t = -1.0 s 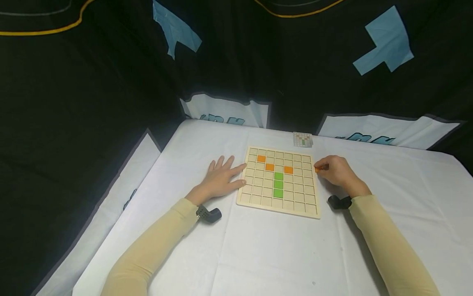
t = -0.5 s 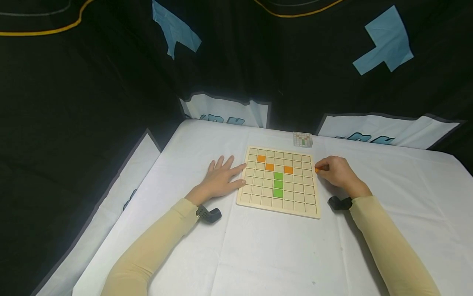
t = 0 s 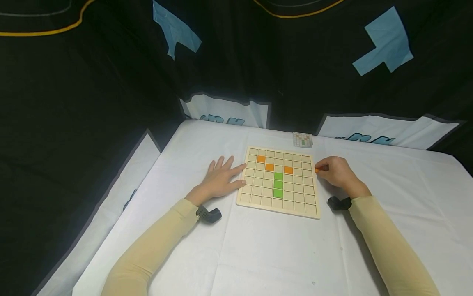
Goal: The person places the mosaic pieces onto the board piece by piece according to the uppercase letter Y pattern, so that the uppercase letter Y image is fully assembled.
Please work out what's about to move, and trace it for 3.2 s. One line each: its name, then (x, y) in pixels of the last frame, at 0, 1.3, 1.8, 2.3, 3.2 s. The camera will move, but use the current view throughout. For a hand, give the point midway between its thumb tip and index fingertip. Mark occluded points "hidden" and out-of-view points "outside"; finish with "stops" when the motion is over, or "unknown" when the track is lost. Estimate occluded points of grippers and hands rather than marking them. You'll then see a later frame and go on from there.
orange square mosaic tile: (317, 170) (298, 164) stops
right hand: (310, 169) (292, 163) stops

